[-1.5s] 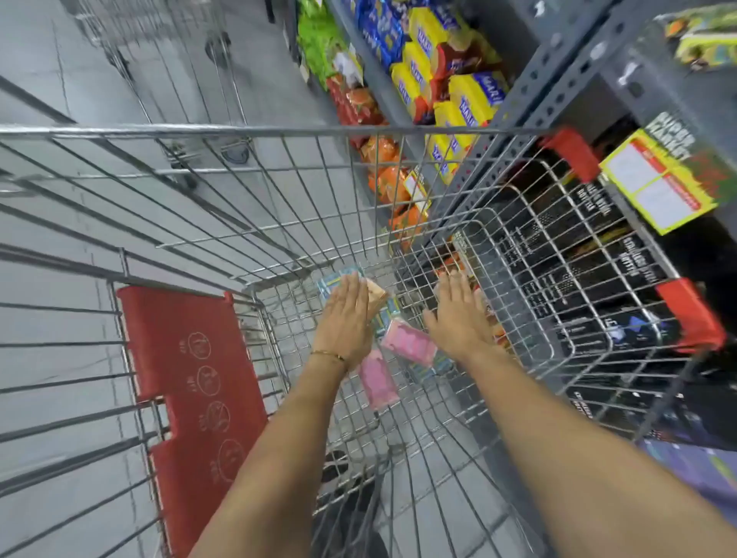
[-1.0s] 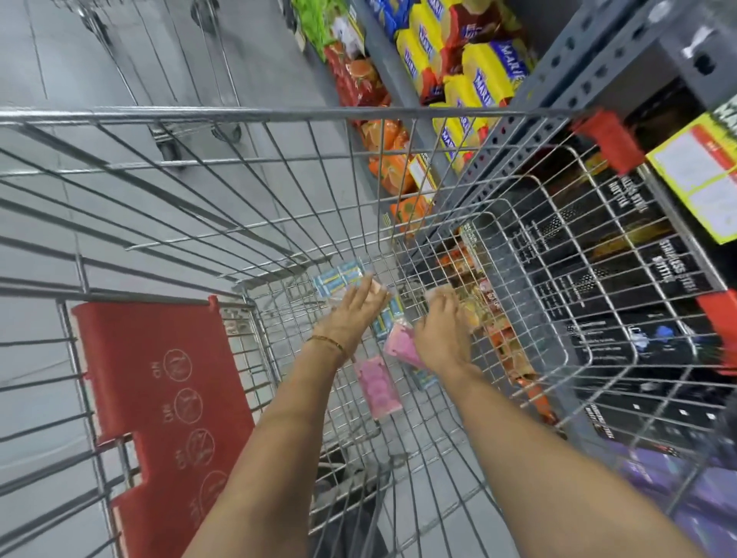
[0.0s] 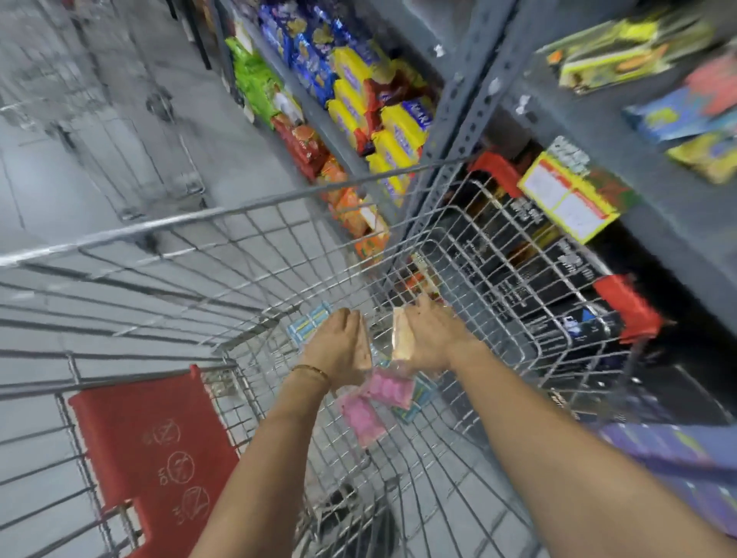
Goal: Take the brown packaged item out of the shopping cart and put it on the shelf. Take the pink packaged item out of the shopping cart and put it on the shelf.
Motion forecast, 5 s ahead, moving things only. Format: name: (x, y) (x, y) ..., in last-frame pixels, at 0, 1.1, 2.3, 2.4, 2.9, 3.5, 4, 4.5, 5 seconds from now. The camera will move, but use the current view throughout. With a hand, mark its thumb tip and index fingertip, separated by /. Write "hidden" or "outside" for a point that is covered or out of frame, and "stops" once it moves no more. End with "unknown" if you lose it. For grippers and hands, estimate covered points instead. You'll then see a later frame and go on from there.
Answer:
brown packet: (362, 343) outside hidden hidden hidden hidden hidden outside outside
brown packet: (402, 336) outside hidden hidden hidden hidden hidden outside outside
pink packet: (362, 418) (362, 418) (362, 418) (362, 418) (370, 421) (351, 419) (361, 365) outside outside
pink packet: (389, 388) (389, 388) (389, 388) (389, 388) hidden hidden (396, 352) outside outside
left hand: (371, 370)/(360, 311) outside (409, 368)/(357, 288) (371, 400)/(319, 335) (377, 442)/(346, 388) (349, 442)/(331, 384) (370, 392)/(342, 325) outside outside
right hand: (392, 377)/(402, 314) outside (478, 342)/(447, 281) (413, 358)/(386, 312) (392, 396)/(350, 378) (389, 390)/(361, 369) (402, 387)/(391, 310) outside outside

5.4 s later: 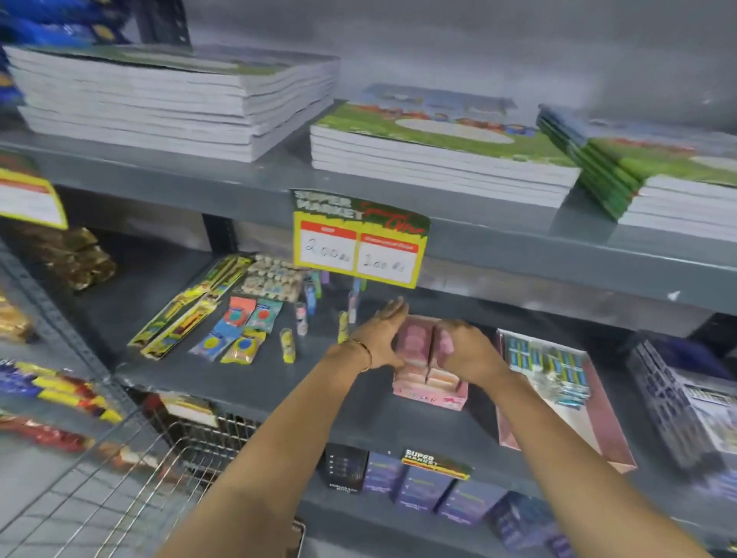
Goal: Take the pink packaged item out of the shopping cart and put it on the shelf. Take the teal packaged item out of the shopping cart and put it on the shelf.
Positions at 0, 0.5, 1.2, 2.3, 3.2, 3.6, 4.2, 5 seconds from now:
teal striped packet: hidden hidden outside (125, 530) (546, 406) (529, 419) (527, 426) hidden
teal striped packet: hidden hidden outside (169, 504) (592, 428) (568, 431) (574, 444) (574, 444)
left hand: (404, 361)/(401, 300) (144, 522)/(97, 478) outside outside/(126, 493) (527, 427)/(543, 383) (505, 408)/(520, 399) (420, 420)/(408, 371) outside
right hand: (440, 358)/(431, 334) (179, 496)/(165, 460) outside (192, 506)/(166, 470) (598, 453)/(586, 419) (575, 440)/(563, 418) (435, 409)/(419, 372) outside/(194, 557)

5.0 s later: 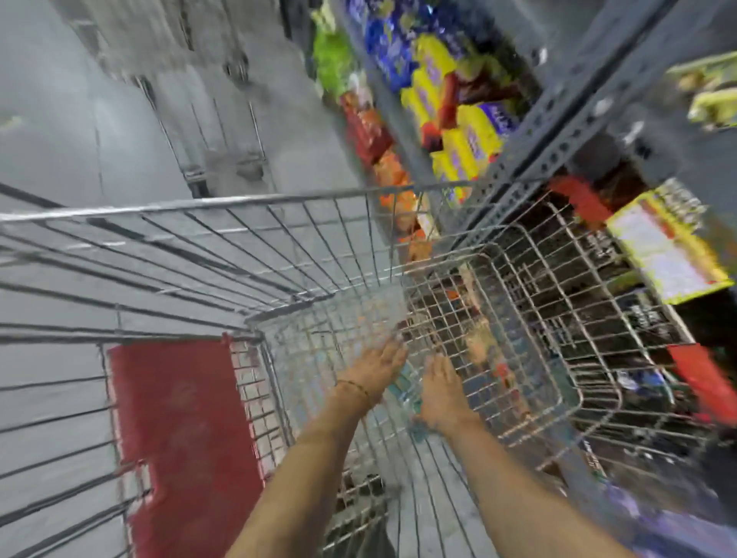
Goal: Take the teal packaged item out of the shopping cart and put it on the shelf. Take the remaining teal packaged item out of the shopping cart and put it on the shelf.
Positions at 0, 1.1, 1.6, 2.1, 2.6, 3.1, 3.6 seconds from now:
teal striped packet: (402, 385) (387, 398) (527, 380) hidden hidden hidden hidden
teal striped packet: (419, 425) (428, 374) (564, 373) hidden hidden hidden hidden
left hand: (376, 385)/(403, 340) (382, 404)/(400, 368) (485, 395)/(496, 313) unknown
right hand: (408, 410)/(432, 351) (425, 390)/(428, 339) (535, 393)/(559, 328) unknown

